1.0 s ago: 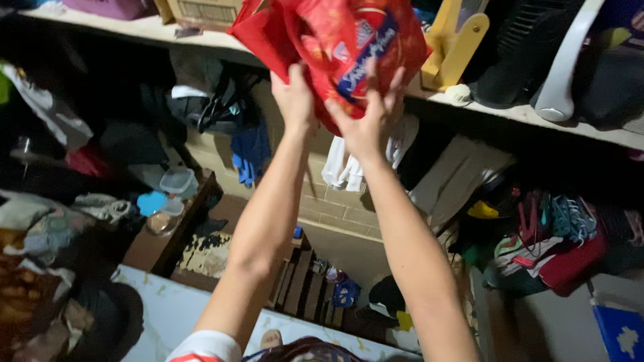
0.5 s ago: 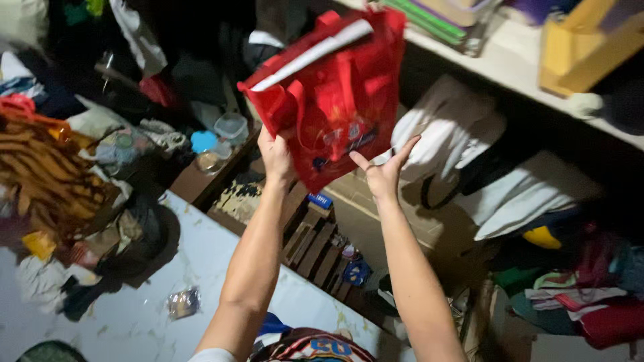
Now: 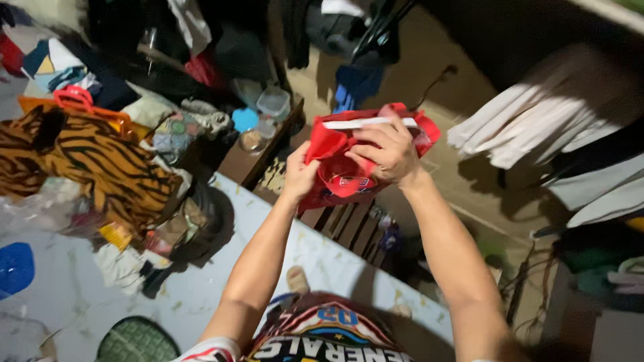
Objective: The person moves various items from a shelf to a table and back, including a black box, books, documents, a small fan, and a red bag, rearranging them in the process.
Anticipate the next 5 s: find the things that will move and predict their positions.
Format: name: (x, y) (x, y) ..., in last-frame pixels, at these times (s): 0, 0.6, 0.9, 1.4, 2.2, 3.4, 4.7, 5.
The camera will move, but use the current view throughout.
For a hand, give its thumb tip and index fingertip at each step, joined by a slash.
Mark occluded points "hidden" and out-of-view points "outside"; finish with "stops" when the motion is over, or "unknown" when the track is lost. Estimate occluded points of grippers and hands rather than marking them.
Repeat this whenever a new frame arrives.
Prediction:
red tote bag: (357, 159) (328, 185) (330, 183) (353, 203) (321, 200) (211, 154) (199, 167) (199, 167)
left hand: (318, 163)/(323, 146) (278, 168)/(289, 156) (288, 176)/(299, 163) (322, 198)/(332, 183) (315, 214)/(309, 197) (185, 150)/(184, 148) (194, 145)/(177, 141) (199, 129)/(190, 111)
right hand: (349, 157)/(355, 149) (343, 157)/(336, 150) (343, 185)/(348, 172) (370, 195)/(386, 166) (298, 178)/(284, 161) (201, 137)/(182, 118) (213, 148)/(195, 129) (221, 129)/(207, 108)

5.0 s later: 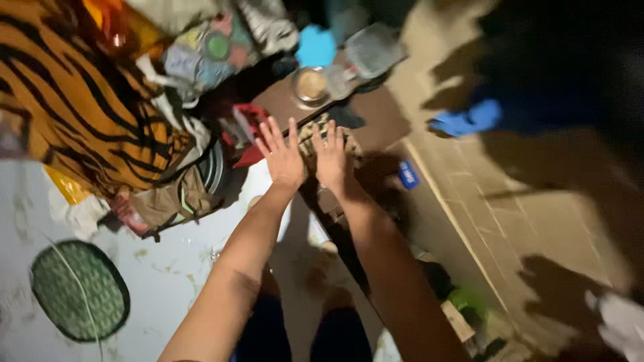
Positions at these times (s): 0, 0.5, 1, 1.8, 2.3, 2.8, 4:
left hand: (292, 148)/(290, 118) (512, 201)/(560, 170) unknown
right hand: (322, 160)/(317, 124) (503, 222)/(568, 185) unknown

